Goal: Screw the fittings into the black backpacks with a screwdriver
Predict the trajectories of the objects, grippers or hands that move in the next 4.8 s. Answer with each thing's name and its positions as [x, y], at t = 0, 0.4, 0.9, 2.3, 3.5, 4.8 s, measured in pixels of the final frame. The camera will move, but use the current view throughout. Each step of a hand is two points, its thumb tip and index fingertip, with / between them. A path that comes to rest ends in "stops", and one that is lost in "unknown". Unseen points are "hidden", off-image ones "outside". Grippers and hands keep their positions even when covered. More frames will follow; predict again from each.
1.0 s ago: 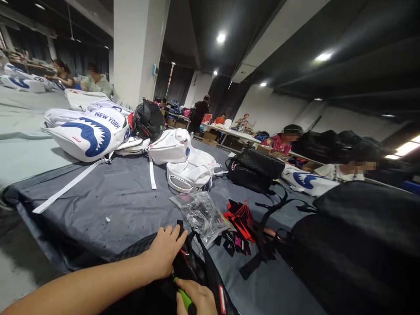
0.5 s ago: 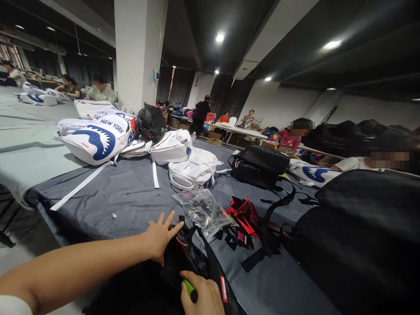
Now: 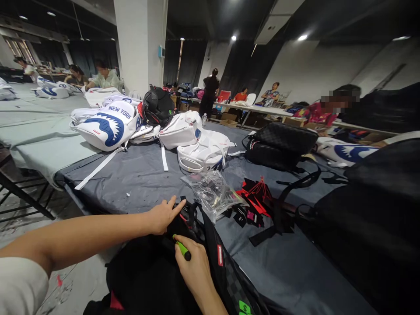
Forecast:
green-handled screwdriver: [183, 250] [183, 254] [182, 249] [177, 242] [168, 239] [164, 230]
black checkered backpack: [174, 276] [176, 286] [177, 289] [175, 272] [169, 275] [170, 267]
left hand: [161, 234]/[184, 201] [161, 231]/[183, 201] [155, 226]/[173, 195] [157, 220]/[175, 196] stops
right hand: [179, 245]/[173, 237] [179, 247]/[172, 238] [176, 247]/[171, 239] [171, 242]/[167, 234] [163, 239]/[159, 231] [170, 239]/[162, 233]

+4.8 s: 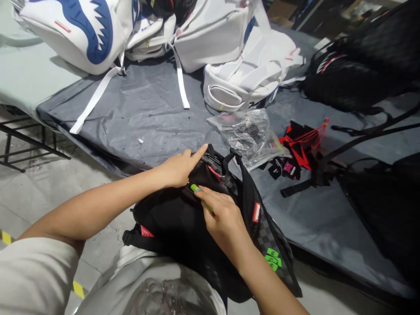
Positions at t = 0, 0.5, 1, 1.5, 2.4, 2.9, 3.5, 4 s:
green-handled screwdriver: [198, 192] [202, 198] [204, 201] [204, 199] [206, 199] [208, 200] [199, 197] [200, 193]

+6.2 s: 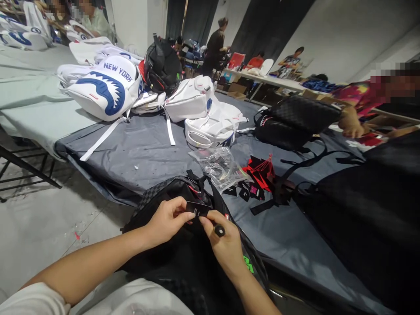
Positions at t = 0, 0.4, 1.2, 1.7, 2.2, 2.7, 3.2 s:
green-handled screwdriver: [219, 229] [213, 218] [180, 211] [169, 189] [168, 187] [173, 192] [192, 212]
black checkered backpack: [187, 249] [187, 249] [183, 243] [175, 244] [179, 243] [179, 243] [183, 243]
black tag with pink figure: [198, 210] [189, 218] hidden hidden hidden hidden hidden
left hand: [193, 214]/[189, 214] [178, 215]/[182, 214] [168, 206]/[161, 187] [164, 200]/[160, 188] [163, 201]/[160, 186] [164, 206]/[163, 183] [164, 203]/[161, 181]
right hand: [202, 218]/[199, 220] [194, 211]/[190, 219] [190, 211]/[185, 213] [168, 193]/[168, 195] [167, 193]/[168, 195] [169, 197]/[166, 197] [199, 209]/[194, 211]

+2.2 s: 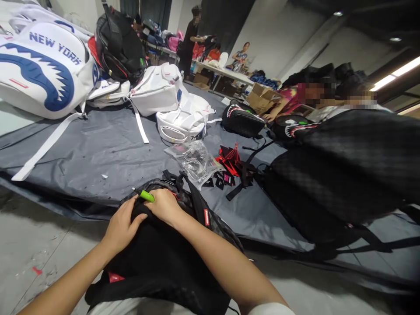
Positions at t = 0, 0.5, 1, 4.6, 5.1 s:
green-handled screwdriver: [147, 196] [153, 201] [176, 218] hidden hidden
black checkered backpack: [119, 48] [119, 48] [119, 48] [121, 41] outside
left hand: [143, 214]/[138, 197] [145, 219]/[140, 194] [145, 215]/[137, 190] [122, 79]/[122, 80] outside
right hand: [146, 204]/[148, 204] [149, 208]/[146, 208] [183, 213]/[178, 215] unknown

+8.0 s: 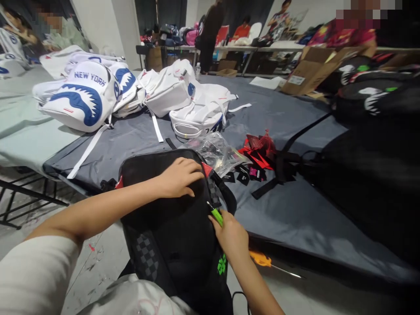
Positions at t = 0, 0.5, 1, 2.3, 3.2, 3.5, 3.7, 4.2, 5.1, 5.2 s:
green-handled screwdriver: [217, 216] [226, 228] [201, 206] [232, 220] [232, 211] [234, 213] [234, 214] [233, 214] [216, 248] [219, 238]
black checkered backpack: [176, 223] [176, 223] [174, 215] [172, 205] [169, 201] [170, 204] [170, 204] [174, 220] [183, 244] [186, 239]
left hand: [190, 194]/[197, 178] [195, 195]/[194, 196] [195, 193]/[194, 195] [205, 210]/[204, 200] [206, 208]/[202, 200] [205, 208]/[202, 199] [206, 207]/[202, 199] [202, 208]/[200, 197] [201, 217]/[203, 208] [197, 208]/[206, 190]
right hand: [214, 217]/[220, 215] [224, 220]/[225, 213] [201, 197]/[201, 198] [237, 212]/[223, 200] [216, 203]/[215, 205] [216, 204]/[215, 204] [216, 204]/[214, 204] [218, 203]/[215, 204] [210, 223]/[202, 215] [207, 223]/[200, 215]

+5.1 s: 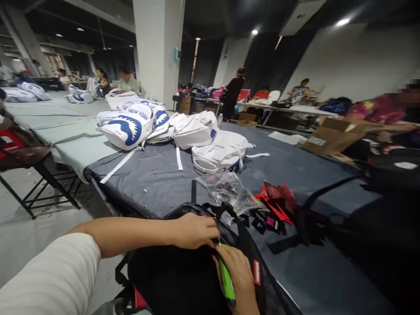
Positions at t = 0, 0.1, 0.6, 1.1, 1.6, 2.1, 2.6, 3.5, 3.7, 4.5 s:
green-handled screwdriver: [227, 280] [230, 271] [224, 276] [221, 264] [227, 259] [219, 253] [212, 246] stops
black checkered backpack: [194, 267] [197, 262] [200, 292] [201, 283] [201, 286] [200, 280] [200, 274] stops
left hand: [214, 243]/[217, 235] [211, 234]/[221, 219] [200, 234]/[217, 202] [199, 241]/[219, 206] [202, 235]/[218, 206] [198, 230]/[213, 203] [198, 231]/[211, 203] stops
right hand: [222, 253]/[216, 241] [219, 253]/[214, 242] [209, 259]/[206, 248] [209, 256]/[206, 243] [212, 250]/[213, 239] [211, 249]/[208, 240] [208, 246]/[203, 235] [206, 247]/[200, 236] stops

